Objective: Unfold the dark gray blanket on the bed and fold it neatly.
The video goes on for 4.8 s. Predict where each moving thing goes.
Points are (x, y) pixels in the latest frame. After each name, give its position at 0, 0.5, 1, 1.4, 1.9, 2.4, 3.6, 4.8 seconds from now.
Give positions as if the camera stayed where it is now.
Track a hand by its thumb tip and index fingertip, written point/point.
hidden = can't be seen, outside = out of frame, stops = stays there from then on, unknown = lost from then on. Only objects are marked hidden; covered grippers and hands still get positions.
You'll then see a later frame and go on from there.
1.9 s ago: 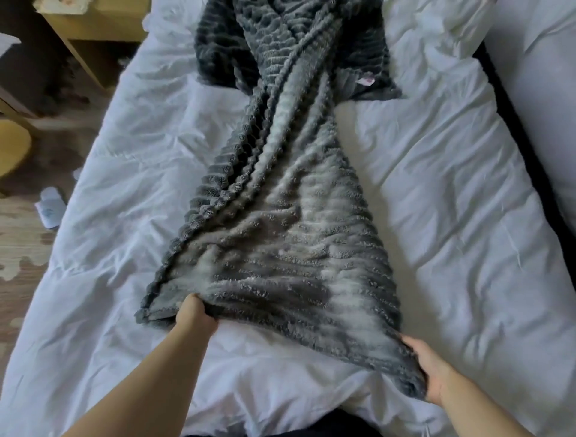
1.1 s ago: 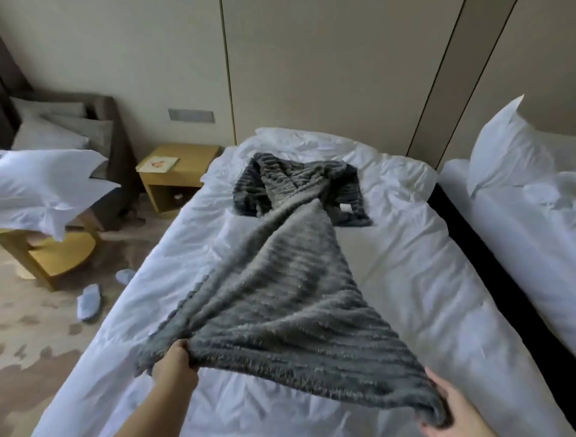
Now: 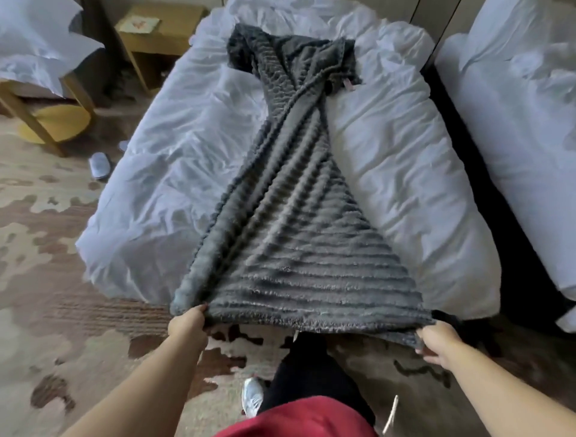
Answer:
dark gray ribbed blanket: (297, 194) (291, 175) (291, 175) (296, 167) (302, 170) (300, 150) (307, 149) (297, 147)
left hand: (211, 303)/(204, 309) (220, 252)/(224, 251) (233, 184)/(234, 183) (260, 152)/(253, 154) (266, 154)/(256, 154) (252, 127)/(249, 135) (253, 146)/(252, 151) (232, 134)/(223, 123)
right hand: (420, 334)/(425, 326) (383, 260)/(380, 262) (358, 191)/(357, 196) (330, 166)/(331, 169) (339, 154)/(334, 160) (341, 146)/(335, 145) (321, 123)/(322, 120) (305, 108)/(312, 111)

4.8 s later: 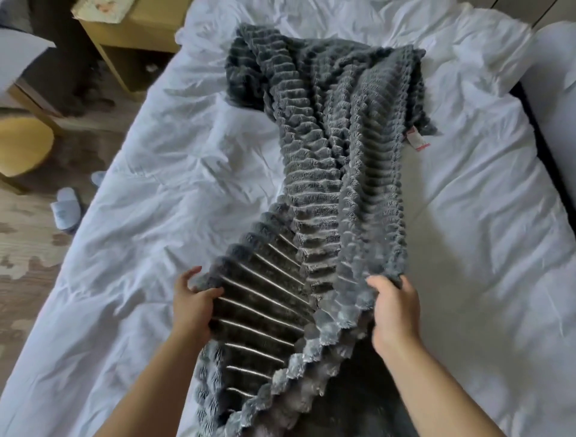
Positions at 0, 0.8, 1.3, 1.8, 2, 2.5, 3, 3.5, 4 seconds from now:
dark gray ribbed blanket: (328, 239) (323, 224) (318, 230) (356, 273) (396, 374) outside (360, 363) (360, 284) (339, 253)
left hand: (223, 294)/(209, 269) (254, 281)/(245, 292) (252, 275)/(249, 295) (181, 264)/(185, 277) (80, 324)/(83, 333) (137, 357)/(158, 338) (178, 426)/(174, 411) (225, 347)/(203, 356) (258, 305)/(251, 327)
right hand: (366, 277)/(375, 267) (325, 311)/(321, 309) (328, 294)/(324, 293) (507, 274)/(482, 274) outside outside outside (477, 396)/(484, 406) (393, 298)/(393, 305)

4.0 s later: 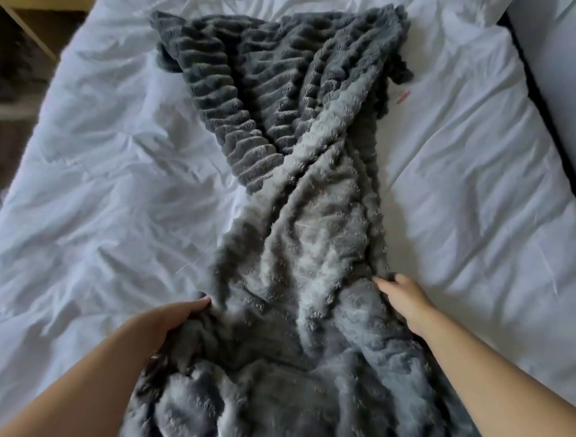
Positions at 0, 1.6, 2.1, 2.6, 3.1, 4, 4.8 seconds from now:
dark gray ribbed blanket: (301, 234) (338, 272) (342, 238) (323, 217) (328, 204) (328, 226) (333, 240)
left hand: (215, 304)/(207, 331) (212, 366)/(213, 388) (229, 321)/(231, 323) (230, 356)/(223, 365) (266, 212)/(263, 208) (265, 207)/(270, 207) (226, 240)/(232, 251)
right hand: (371, 278)/(372, 284) (409, 380)/(420, 366) (483, 301)/(488, 294) (335, 273)/(340, 247) (346, 305)/(351, 312) (371, 271)/(396, 272) (356, 233)/(363, 256)

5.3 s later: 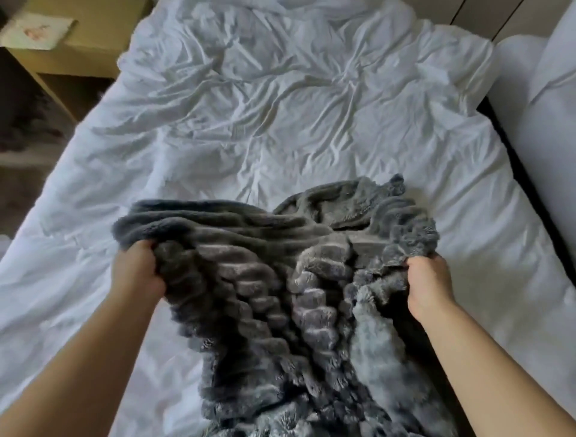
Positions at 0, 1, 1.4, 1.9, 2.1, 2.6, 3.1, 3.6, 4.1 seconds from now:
dark gray ribbed blanket: (301, 302) (288, 300) (293, 321) (295, 426) outside outside outside (316, 404) (290, 334)
right hand: (403, 263)/(401, 253) (371, 292)/(419, 281) (400, 283)/(422, 277) (304, 351)/(306, 324) (404, 342)/(389, 315) outside outside outside/(510, 413) (335, 329)/(347, 290)

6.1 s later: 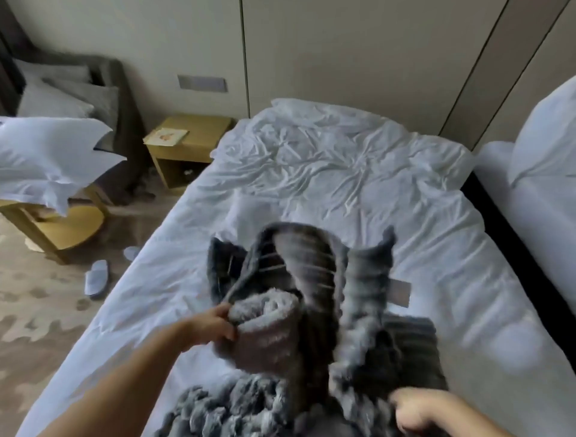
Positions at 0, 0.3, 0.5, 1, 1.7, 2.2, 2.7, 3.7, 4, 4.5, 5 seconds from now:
dark gray ribbed blanket: (315, 347) (318, 392) (311, 389) (299, 387) (337, 296) (378, 318) (438, 192) (385, 234) (360, 210) (347, 205) (344, 203)
left hand: (233, 338)/(245, 317) (217, 367)/(220, 369) (210, 356)/(206, 360) (228, 332)/(227, 336) (248, 170)/(241, 163) (253, 183)/(248, 196) (409, 22)/(461, 18) (410, 39)/(398, 17) (405, 17)/outside (392, 28)/outside outside

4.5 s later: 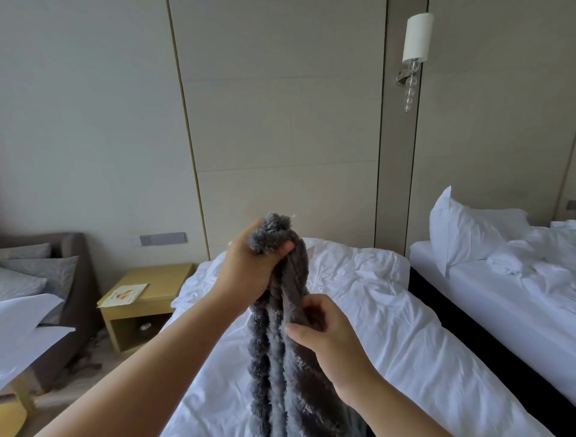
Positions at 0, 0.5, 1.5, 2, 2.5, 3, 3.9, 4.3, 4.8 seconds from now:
dark gray ribbed blanket: (288, 360) (288, 356) outside outside (310, 415) outside (318, 427) (337, 327) outside
left hand: (289, 241)/(291, 234) (268, 226)/(268, 216) outside/(252, 432) outside (173, 345)/(168, 347) outside (83, 346)/(112, 324) (23, 260)/(40, 238) (154, 305)/(143, 305)
right hand: (287, 327)/(290, 307) (330, 383)/(367, 414) outside (340, 436)/outside (480, 358)/(475, 354) outside outside outside (502, 308)/(487, 316)

